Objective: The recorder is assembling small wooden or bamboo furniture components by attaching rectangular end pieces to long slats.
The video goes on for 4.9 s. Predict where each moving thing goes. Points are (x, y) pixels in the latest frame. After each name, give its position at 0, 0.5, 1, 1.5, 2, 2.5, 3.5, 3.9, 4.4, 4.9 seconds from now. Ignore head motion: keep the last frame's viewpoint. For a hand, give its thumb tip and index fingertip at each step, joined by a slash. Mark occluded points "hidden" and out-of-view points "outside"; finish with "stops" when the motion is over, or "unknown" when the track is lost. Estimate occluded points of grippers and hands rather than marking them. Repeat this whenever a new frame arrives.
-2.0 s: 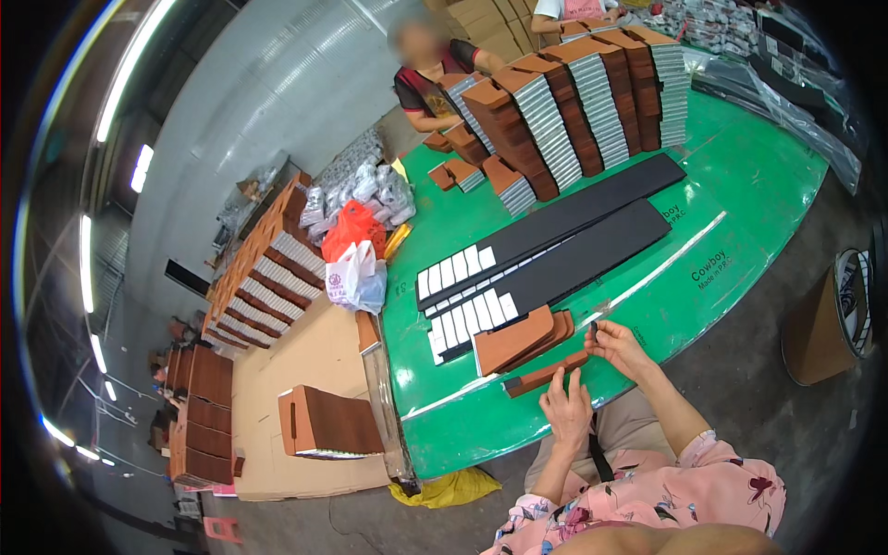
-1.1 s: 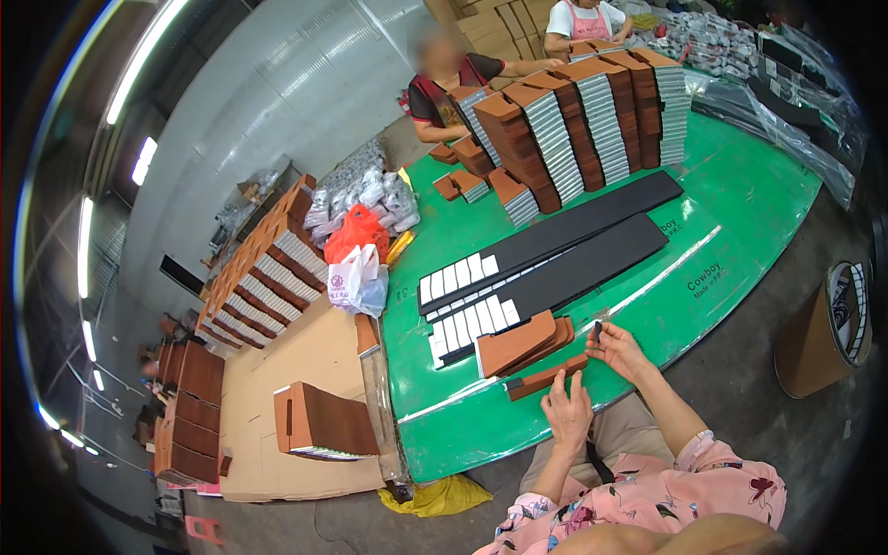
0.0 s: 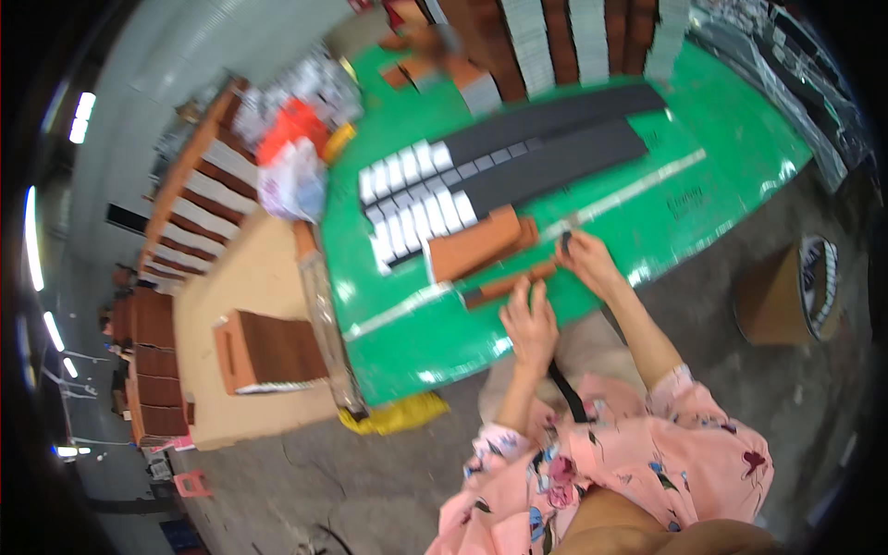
small black foam pad: (565, 243) (568, 259) (548, 277) (545, 277) (545, 277) (550, 276) stops
right hand: (566, 246)/(562, 246) (572, 266)/(566, 255) (559, 281)/(552, 267) (555, 280)/(549, 268) (555, 280)/(549, 268) (568, 284)/(560, 254) (559, 273)/(557, 261) (559, 276)/(557, 265) (567, 276)/(565, 250) (559, 282)/(551, 259)

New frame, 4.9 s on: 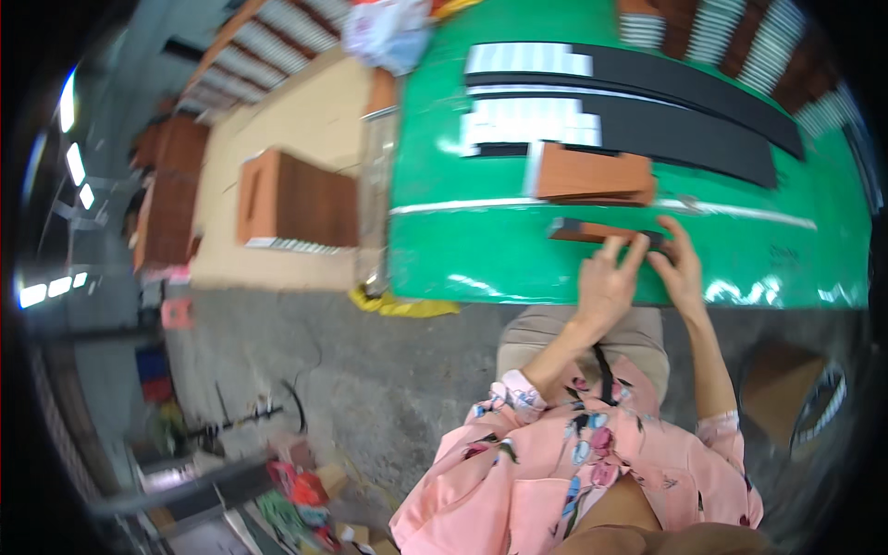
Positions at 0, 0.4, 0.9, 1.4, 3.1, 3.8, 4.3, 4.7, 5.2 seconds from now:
brown wooden panel with metal edge: (608, 233) (612, 232) (598, 166) stops
brown wooden panel with metal edge: (266, 194) (266, 194) (271, 184) (585, 268) (630, 244) (595, 247) stops
small black foam pad: (652, 240) (666, 210) (646, 146) hidden hidden hidden hidden hidden hidden
small black foam pad: hidden hidden hidden hidden (619, 92) (607, 244) (597, 246) stops
left hand: (628, 272)/(641, 239) (363, 251)/(337, 237) (288, 213)/(256, 192) (560, 289)/(572, 281) (590, 265)/(586, 247) (599, 257)/(590, 237) stops
right hand: (653, 254)/(656, 226) (666, 223)/(660, 204) (658, 157)/(662, 146) (640, 270)/(634, 245) (622, 84)/(620, 91) (613, 254)/(612, 234) (608, 257)/(603, 238) stops

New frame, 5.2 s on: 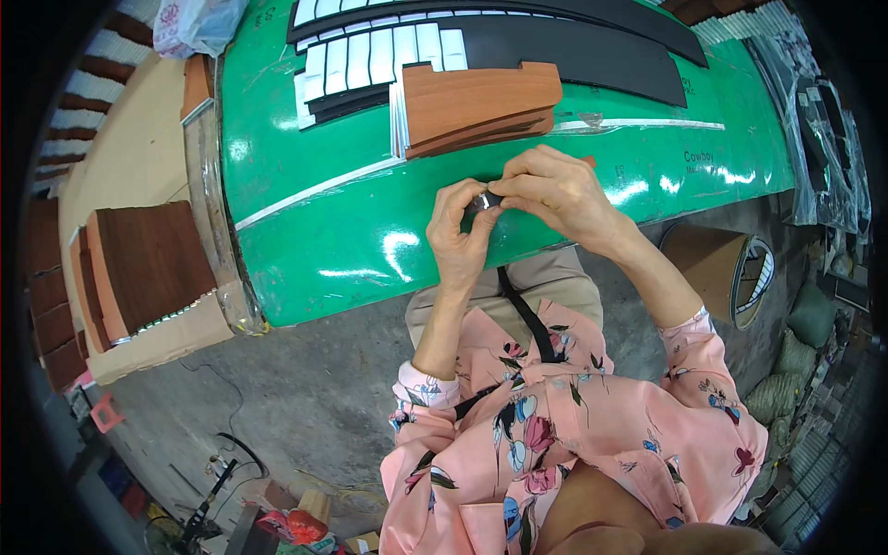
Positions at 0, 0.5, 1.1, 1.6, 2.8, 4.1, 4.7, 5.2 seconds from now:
brown wooden panel with metal edge: (491, 198) (507, 185) (494, 186) (505, 186) hidden (521, 184) (524, 184) (510, 189)
small black foam pad: (493, 198) (496, 190) (501, 197) (527, 183) (508, 191) (502, 191) stops
right hand: (510, 209)/(501, 189) (515, 201)/(506, 173) (517, 198)/(520, 185) (523, 190)/(530, 177) (511, 207)/(519, 180) (506, 206)/(515, 180) (518, 208)/(506, 169) (515, 203)/(508, 184)

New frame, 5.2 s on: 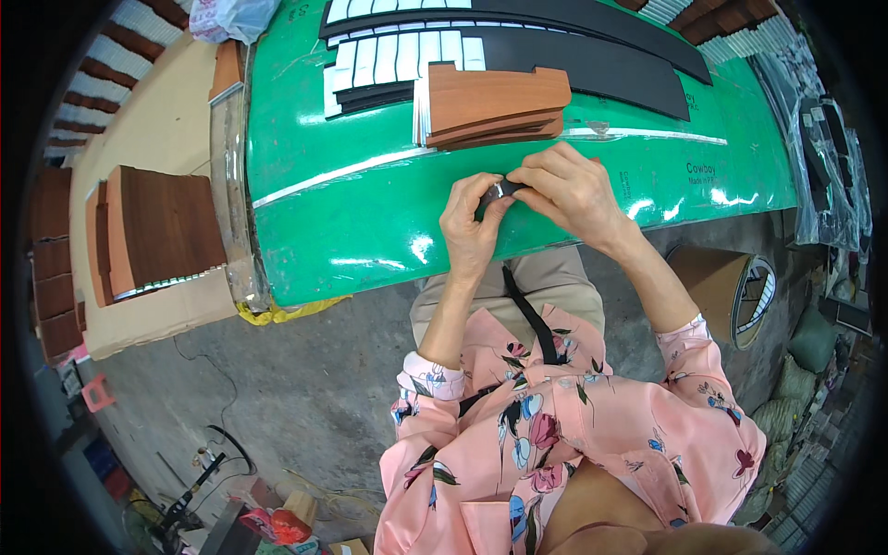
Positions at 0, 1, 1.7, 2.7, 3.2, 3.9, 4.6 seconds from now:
brown wooden panel with metal edge: (520, 186) (520, 186) (521, 187) (525, 181) (548, 186) stops
small black foam pad: (511, 187) (510, 188) (512, 189) (498, 188) (506, 204) (501, 217) (498, 220)
left hand: (510, 198)/(496, 178) (512, 199)/(498, 179) (513, 199)/(499, 180) (495, 199)/(506, 182) (508, 218)/(524, 198) (514, 231)/(526, 209) (515, 233)/(523, 211)
right hand: (525, 197)/(519, 177) (525, 197)/(519, 178) (524, 197)/(520, 178) (558, 187)/(549, 170) (490, 8)/(490, 4) (461, 15)/outside outside

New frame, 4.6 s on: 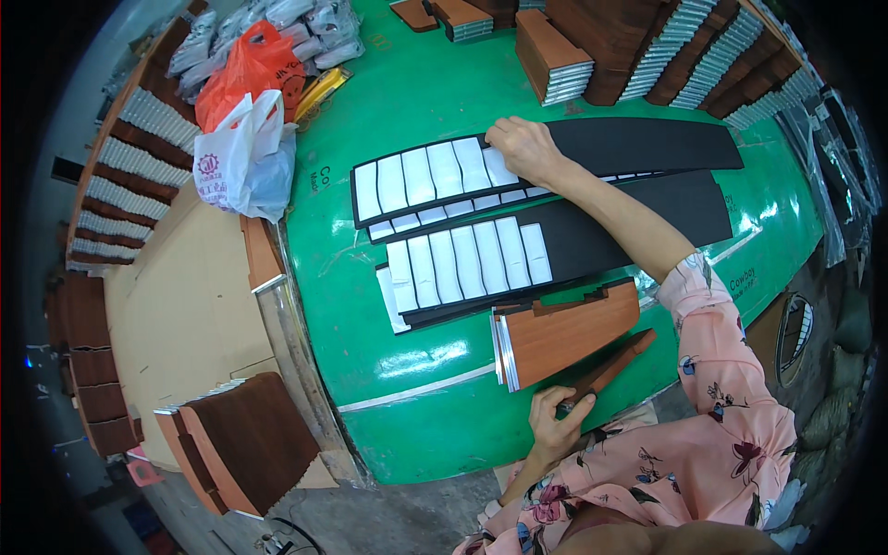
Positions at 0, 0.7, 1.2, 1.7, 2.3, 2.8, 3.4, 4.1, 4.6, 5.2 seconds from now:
brown wooden panel with metal edge: (608, 369) (606, 364) (584, 375) (573, 374) (571, 375) (571, 375) (570, 372) (567, 367) stops
small black foam pad: (570, 404) (553, 398) (539, 392) (531, 389) (534, 391) (534, 391) (530, 387) stops
small black foam pad: (488, 140) (639, 195) (633, 344) (624, 362) (620, 362) (620, 363) (617, 356) stops
left hand: (583, 405)/(592, 397) (557, 390)/(569, 383) (594, 403)/(606, 393) (598, 378)/(603, 365) (597, 380)/(606, 366) (596, 381)/(607, 366) (593, 380)/(604, 366) (585, 378)/(609, 359) stops
right hand: (503, 141)/(499, 143) (649, 196)/(622, 190) (636, 353)/(628, 338) (631, 368)/(632, 355) (628, 366)/(628, 354) (629, 366)/(629, 355) (630, 375)/(626, 344) (630, 359)/(631, 342) (632, 356)/(633, 342) (633, 356)/(636, 336)

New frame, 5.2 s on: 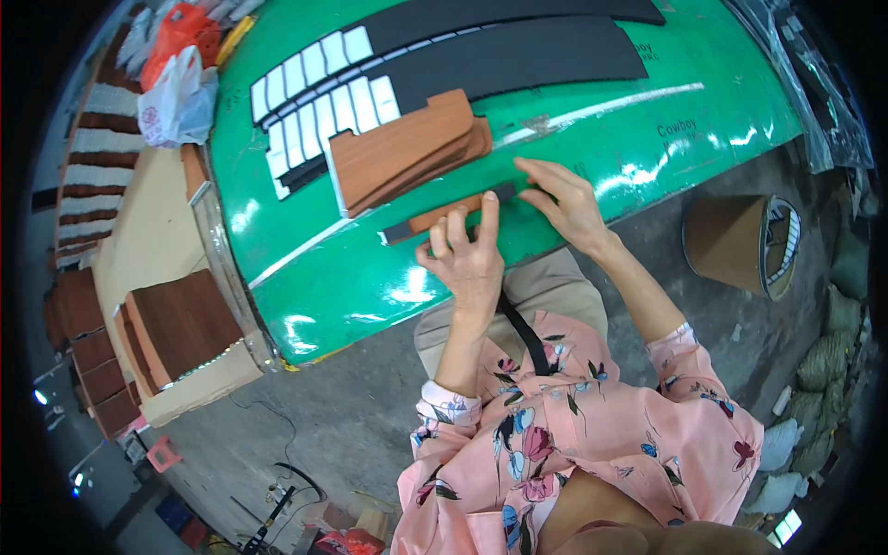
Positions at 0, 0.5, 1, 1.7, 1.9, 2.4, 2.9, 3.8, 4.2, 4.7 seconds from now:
brown wooden panel with metal edge: (445, 215) (456, 211) (411, 148) (391, 150) stops
brown wooden panel with metal edge: (147, 340) (147, 340) (147, 340) (140, 339) (118, 354) (461, 209) (485, 200) (496, 207) (483, 203) (444, 230)
small black foam pad: (502, 191) (511, 190) (473, 93) hidden hidden hidden hidden hidden hidden hidden
small black foam pad: hidden hidden hidden hidden hidden hidden hidden (397, 54) (519, 61) (440, 230)
left hand: (476, 229)/(488, 200) (486, 232)/(493, 199) (356, 288)/(326, 273) (145, 352)/(129, 355) (139, 372)/(126, 374) (418, 259)/(367, 240) (452, 236)/(436, 221) (455, 250)/(449, 227) (445, 241)/(431, 222) (446, 239)/(429, 226)
right hand: (522, 197)/(518, 171) (515, 193)/(509, 169) (486, 101)/(473, 96) (500, 114)/(487, 104) (482, 201)/(465, 196) (497, 239)/(481, 204) (428, 76)/(426, 69) (398, 55)/(402, 60) (510, 57)/(488, 51) (453, 239)/(441, 221)

